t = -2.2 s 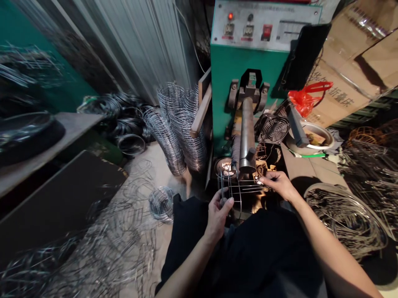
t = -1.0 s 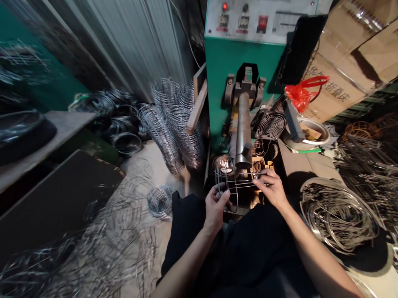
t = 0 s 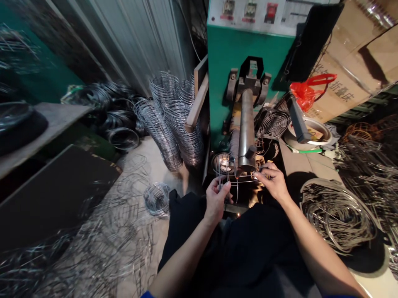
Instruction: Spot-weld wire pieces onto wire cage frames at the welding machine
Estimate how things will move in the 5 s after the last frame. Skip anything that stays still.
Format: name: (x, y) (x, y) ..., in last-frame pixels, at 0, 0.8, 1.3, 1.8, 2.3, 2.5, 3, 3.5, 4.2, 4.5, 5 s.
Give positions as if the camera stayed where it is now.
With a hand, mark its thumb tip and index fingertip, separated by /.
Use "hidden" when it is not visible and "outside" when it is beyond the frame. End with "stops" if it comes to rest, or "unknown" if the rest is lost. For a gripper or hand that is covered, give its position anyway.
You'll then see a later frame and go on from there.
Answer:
round wire cage frame: (228, 180) (253, 289) (242, 291) (243, 280) (244, 272) (243, 269) (245, 274) (252, 263) (238, 212) (228, 207) (221, 206)
left hand: (230, 182)/(225, 177) (221, 230)/(220, 217) (231, 207)/(234, 205) (226, 192)/(227, 194) (224, 183)/(225, 186) (223, 183)/(224, 187) (223, 183)/(225, 187) (217, 210)/(220, 196) (241, 236)/(228, 222) (236, 233)/(221, 219) (230, 229)/(216, 217)
right hand: (254, 173)/(261, 181) (256, 213)/(257, 220) (252, 209)/(246, 202) (250, 193)/(246, 190) (249, 184)/(247, 185) (250, 184)/(248, 184) (249, 183)/(247, 183) (276, 211)/(266, 204) (339, 289)/outside outside (277, 216)/(269, 209)

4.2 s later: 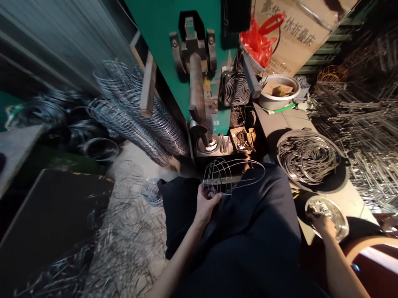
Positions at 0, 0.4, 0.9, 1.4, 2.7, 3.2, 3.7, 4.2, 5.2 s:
round wire cage frame: (217, 176) (206, 175) (196, 175) (188, 169) (179, 157) (182, 167) (204, 211) (211, 198) (187, 173)
left hand: (221, 193)/(211, 187) (217, 193)/(203, 186) (210, 191)/(197, 185) (201, 185)/(188, 181) (194, 171)/(178, 164) (195, 182)/(178, 177) (196, 203)/(198, 204) (211, 204)/(213, 200) (188, 179)/(186, 171)
right hand: (311, 208)/(314, 216) (315, 213)/(316, 219) (242, 166)/(236, 164) (218, 162)/(212, 161) (211, 146)/(211, 147) (311, 191)/(313, 196) (309, 212)/(314, 215) (311, 189)/(311, 189) (218, 166)/(214, 165)

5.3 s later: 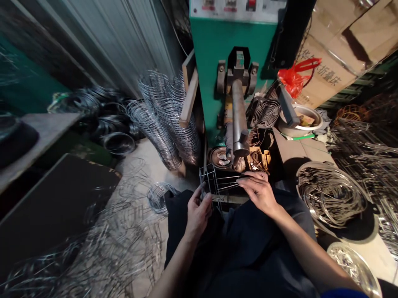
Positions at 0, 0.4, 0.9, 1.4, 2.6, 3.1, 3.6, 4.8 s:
round wire cage frame: (210, 186) (206, 179) (206, 175) (206, 170) hidden hidden hidden hidden
round wire cage frame: (159, 199) (159, 199) (159, 199) (159, 199) (157, 196) (181, 194) (207, 192) (218, 187)
left hand: (211, 193)/(205, 182) (207, 184)/(202, 175) (206, 179)/(203, 171) (206, 170)/(204, 165) (176, 181)/(175, 178) unknown
right hand: (243, 185)/(238, 183) (239, 177)/(235, 176) (238, 173)/(235, 172) (242, 166)/(240, 166) (317, 207)/(320, 213) (307, 199)/(312, 202) (317, 194)/(319, 196) (266, 185)/(276, 195)

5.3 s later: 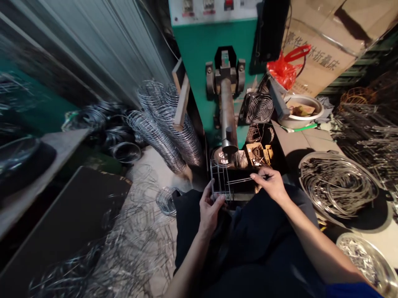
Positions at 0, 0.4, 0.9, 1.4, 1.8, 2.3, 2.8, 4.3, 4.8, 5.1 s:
round wire cage frame: (220, 182) (220, 179) (221, 172) (222, 168) (224, 170) (220, 167) (217, 171) (222, 179) stops
U-shaped wire piece: (239, 180) (238, 173) (239, 167) (240, 164) (242, 163) (245, 164) (244, 170) (245, 176) (243, 172) (243, 172)
left hand: (223, 195)/(213, 180) (223, 188)/(212, 174) (224, 179)/(214, 167) (225, 174)/(215, 163) (224, 173)/(217, 163) (234, 175)/(222, 164) (229, 182)/(217, 171) (228, 189)/(216, 177) (228, 183)/(216, 173) (228, 181)/(217, 171)
right hand: (252, 175)/(264, 183) (249, 168)/(261, 175) (250, 162)/(262, 168) (250, 158)/(262, 165) (250, 156)/(260, 163) (312, 188)/(314, 187) unknown

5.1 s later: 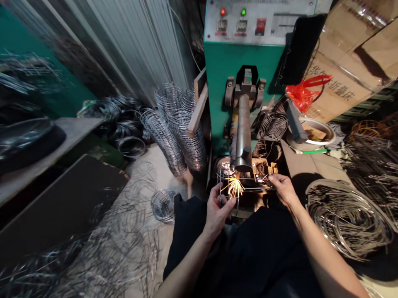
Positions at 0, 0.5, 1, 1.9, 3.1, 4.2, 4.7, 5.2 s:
round wire cage frame: (228, 190) (222, 227) (219, 232) (229, 197) (229, 190) (228, 189) (228, 186) (229, 185)
U-shaped wire piece: (251, 190) (263, 240) (249, 221) (254, 200) (249, 189) (248, 187) (247, 183) (248, 184)
U-shaped wire piece: (251, 180) (265, 230) (249, 209) (253, 192) (249, 183) (248, 182) (247, 178) (248, 178)
left hand: (234, 198)/(223, 185) (211, 239)/(208, 197) (217, 252)/(214, 232) (229, 211)/(226, 200) (230, 199)/(226, 188) (228, 195)/(224, 184) (229, 188)/(226, 180) (230, 186)/(226, 179)
right hand: (267, 176)/(276, 185) (274, 212)/(273, 209) (269, 221)/(272, 218) (268, 187)/(280, 195) (259, 173)/(272, 180) (259, 179)/(268, 187) (258, 173)/(268, 182) (258, 174)/(267, 182)

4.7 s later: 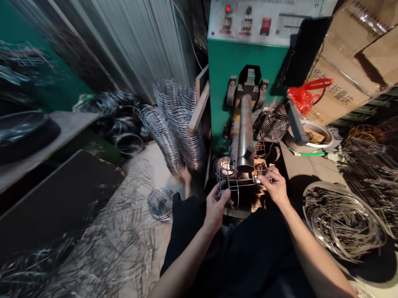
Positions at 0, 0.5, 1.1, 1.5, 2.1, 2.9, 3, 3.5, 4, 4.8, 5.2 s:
round wire cage frame: (228, 187) (229, 186) (244, 286) (240, 286) (244, 280) (244, 272) (245, 271) (245, 270) (245, 273) (249, 228) (232, 213)
U-shaped wire piece: (248, 184) (248, 185) (245, 223) (241, 214) (241, 189) (237, 183) (237, 183) (237, 185) (241, 193) (277, 222) (263, 215)
U-shaped wire piece: (248, 179) (248, 179) (243, 208) (241, 202) (240, 184) (237, 179) (237, 179) (236, 181) (241, 187) (280, 212) (264, 205)
left hand: (230, 189)/(226, 181) (230, 187)/(226, 179) (224, 227)/(225, 215) (227, 209)/(230, 204) (226, 189)/(229, 191) (224, 184)/(227, 186) (225, 184)/(227, 187) (223, 184)/(227, 187) (225, 187)/(227, 189) (243, 240)/(234, 221) (244, 232)/(227, 216)
right hand: (258, 175)/(268, 184) (259, 175)/(267, 184) (247, 217)/(249, 221) (251, 210)/(248, 202) (252, 190)/(249, 187) (249, 185)/(246, 183) (249, 185)/(246, 183) (250, 186)/(248, 187) (257, 194)/(256, 201) (336, 249)/(327, 241) outside

